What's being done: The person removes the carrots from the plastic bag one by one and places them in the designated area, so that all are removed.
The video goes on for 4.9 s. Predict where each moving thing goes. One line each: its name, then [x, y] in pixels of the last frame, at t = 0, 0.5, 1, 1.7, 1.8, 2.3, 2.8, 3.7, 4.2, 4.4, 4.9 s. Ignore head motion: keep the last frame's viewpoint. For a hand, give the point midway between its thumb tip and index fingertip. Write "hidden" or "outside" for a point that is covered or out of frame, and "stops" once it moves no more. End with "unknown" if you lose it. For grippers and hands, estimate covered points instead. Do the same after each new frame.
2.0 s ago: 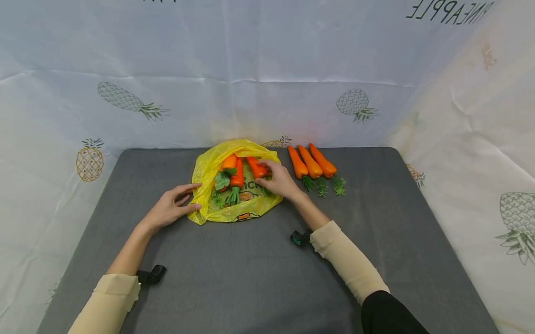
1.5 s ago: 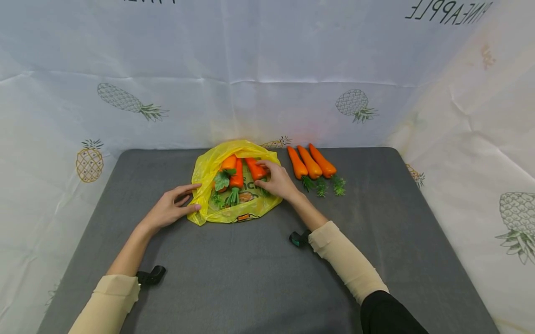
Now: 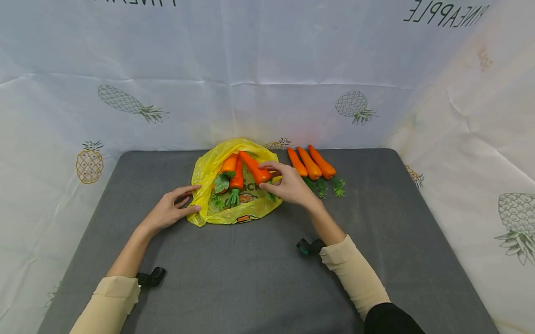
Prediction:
dark orange carrot with green stalks: [257, 171] [264, 175] [280, 167] [325, 151] [329, 152] [340, 155] [342, 162] [340, 167] stops
right hand: [257, 177] [267, 183] [284, 175] [330, 159] [334, 159] [345, 160] [347, 165] [345, 171] [344, 171] [345, 170] [344, 165]

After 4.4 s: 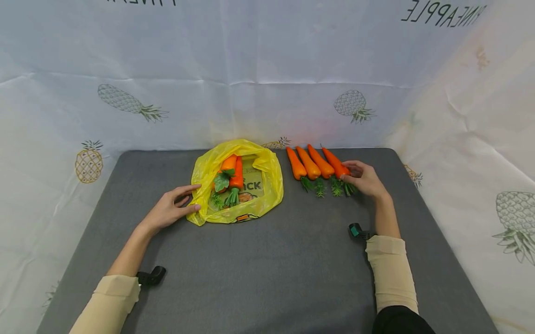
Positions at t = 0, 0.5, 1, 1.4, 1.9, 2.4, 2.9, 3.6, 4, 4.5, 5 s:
right hand: [344, 170] [343, 164] [338, 160] [329, 158] [317, 157] [298, 152] [278, 152] [252, 156] [237, 160] [223, 163] [220, 167]

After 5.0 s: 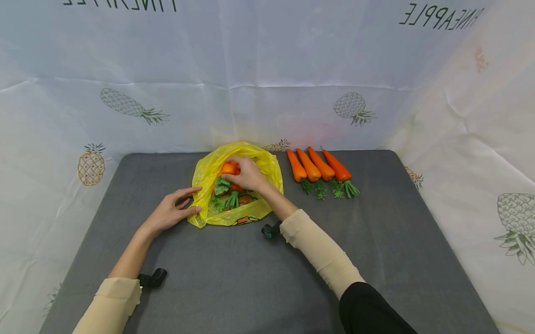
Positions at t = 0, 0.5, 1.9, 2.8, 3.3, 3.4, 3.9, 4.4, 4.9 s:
light orange carrot with broad leaves: [229, 169] [228, 172] [233, 180] [267, 173] [283, 171] [286, 172] [298, 184] [297, 194] [295, 195]
right hand: [220, 169] [219, 171] [226, 188] [262, 182] [279, 182] [282, 182] [295, 193] [294, 202] [291, 203]

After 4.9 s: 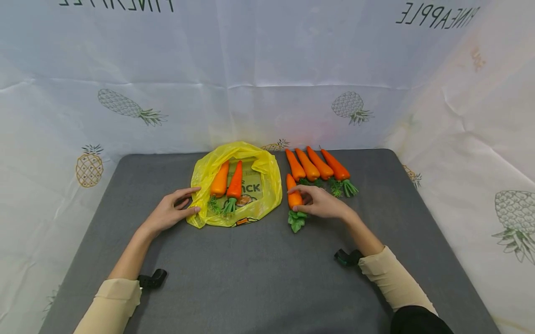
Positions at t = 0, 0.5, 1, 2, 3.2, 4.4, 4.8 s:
right hand: [290, 203] [291, 205] [296, 200] [289, 184] [260, 175] [234, 184] [232, 187]

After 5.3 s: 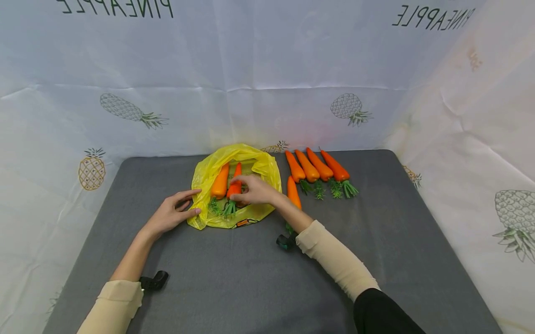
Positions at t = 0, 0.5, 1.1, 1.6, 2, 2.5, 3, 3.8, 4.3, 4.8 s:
dark orange carrot with green stalks: [235, 186] [235, 186] [238, 185] [240, 181] [240, 180] [238, 184] [251, 178] [292, 171] [309, 179] [315, 188]
right hand: [227, 192] [223, 194] [226, 195] [231, 187] [230, 186] [231, 191] [246, 186] [289, 179] [306, 187] [313, 196]

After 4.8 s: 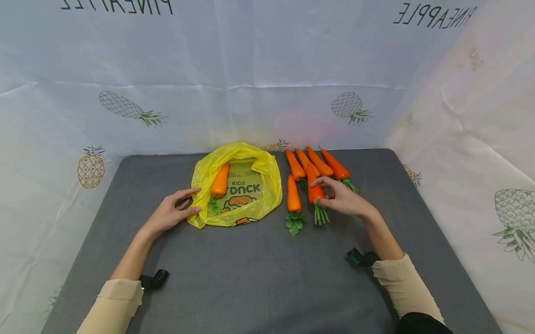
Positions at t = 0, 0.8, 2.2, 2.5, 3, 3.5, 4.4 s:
dark orange carrot with green stalks: [315, 187] [314, 201] stops
right hand: [313, 195] [314, 210] [317, 203] [316, 196] [305, 186] [293, 178] [273, 170]

